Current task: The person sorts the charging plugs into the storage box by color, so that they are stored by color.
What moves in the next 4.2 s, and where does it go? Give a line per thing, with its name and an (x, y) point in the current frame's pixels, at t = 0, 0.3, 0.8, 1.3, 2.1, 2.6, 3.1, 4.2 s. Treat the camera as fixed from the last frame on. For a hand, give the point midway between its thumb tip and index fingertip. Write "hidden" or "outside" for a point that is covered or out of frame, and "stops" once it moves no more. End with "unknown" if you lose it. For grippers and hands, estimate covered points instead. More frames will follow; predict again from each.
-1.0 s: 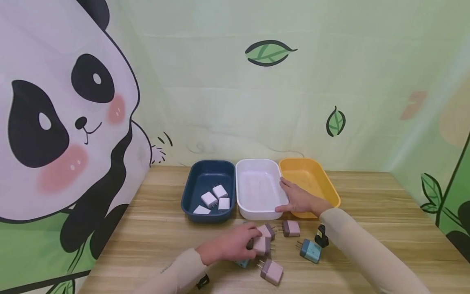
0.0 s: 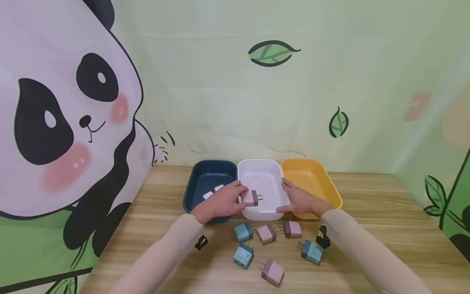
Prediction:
pink charging plug: (250, 198) (251, 196) (251, 193) (249, 187) (250, 182) (255, 191) stops
left hand: (245, 194) (246, 192) (246, 188) (245, 183) (245, 180) (243, 179) (257, 203) (263, 228)

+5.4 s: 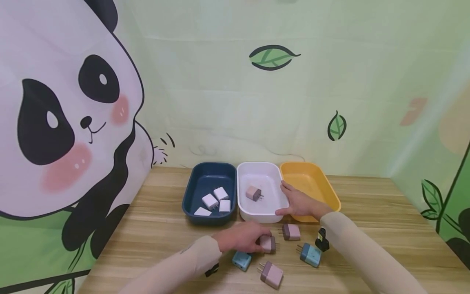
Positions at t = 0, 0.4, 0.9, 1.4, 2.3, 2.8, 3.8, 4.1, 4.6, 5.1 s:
pink charging plug: (267, 243) (263, 239) (255, 229) (253, 213) (253, 205) stops
left hand: (263, 237) (259, 232) (253, 222) (250, 207) (250, 200) (250, 199) (248, 198) (247, 198) (257, 217) (269, 250)

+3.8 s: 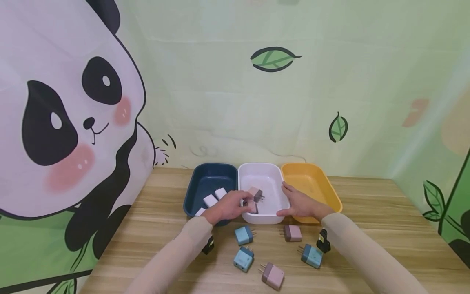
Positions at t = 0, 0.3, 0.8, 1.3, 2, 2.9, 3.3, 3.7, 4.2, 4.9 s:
pink charging plug: (273, 276) (273, 276) (273, 276) (273, 276) (275, 276) (272, 261) (269, 244) (264, 217) (256, 199) (260, 197)
left hand: (249, 199) (249, 199) (258, 217) (270, 251) (273, 266) (271, 254) (268, 239) (263, 215) (257, 197) (260, 196)

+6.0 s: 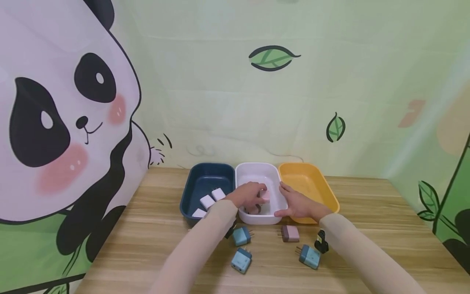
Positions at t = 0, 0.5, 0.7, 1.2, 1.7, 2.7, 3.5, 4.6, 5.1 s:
pink charging plug: (263, 195) (264, 194) (271, 203) stops
pink charging plug: (290, 234) (290, 234) (290, 234) (290, 234) (290, 234) (290, 234) (291, 233) (288, 243) (280, 242)
left hand: (261, 193) (262, 191) (261, 186) (256, 191) (262, 209) (274, 229) (279, 229) (278, 236) (272, 233)

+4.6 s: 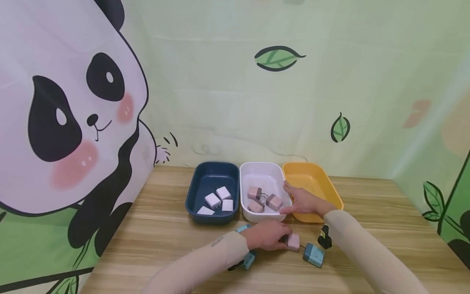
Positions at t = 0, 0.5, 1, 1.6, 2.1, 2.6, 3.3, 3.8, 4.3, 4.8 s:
pink charging plug: (292, 242) (284, 240) (269, 218) (263, 201) (267, 202) (271, 204) (271, 210) stops
left hand: (282, 235) (277, 232) (263, 213) (258, 197) (262, 199) (265, 199) (259, 199) (253, 203) (251, 216) (247, 223)

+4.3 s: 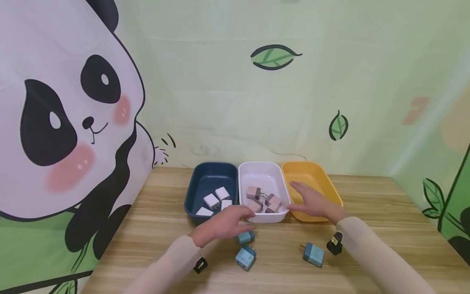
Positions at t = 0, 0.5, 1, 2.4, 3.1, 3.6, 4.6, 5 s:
blue charging plug: (246, 237) (246, 237) (246, 234) (244, 232) (263, 226) (281, 216) (300, 201) (300, 197)
left hand: (250, 216) (246, 223) (248, 224) (245, 224) (263, 217) (279, 208) (295, 195) (294, 191)
right hand: (282, 191) (310, 193) (319, 194) (322, 195) stops

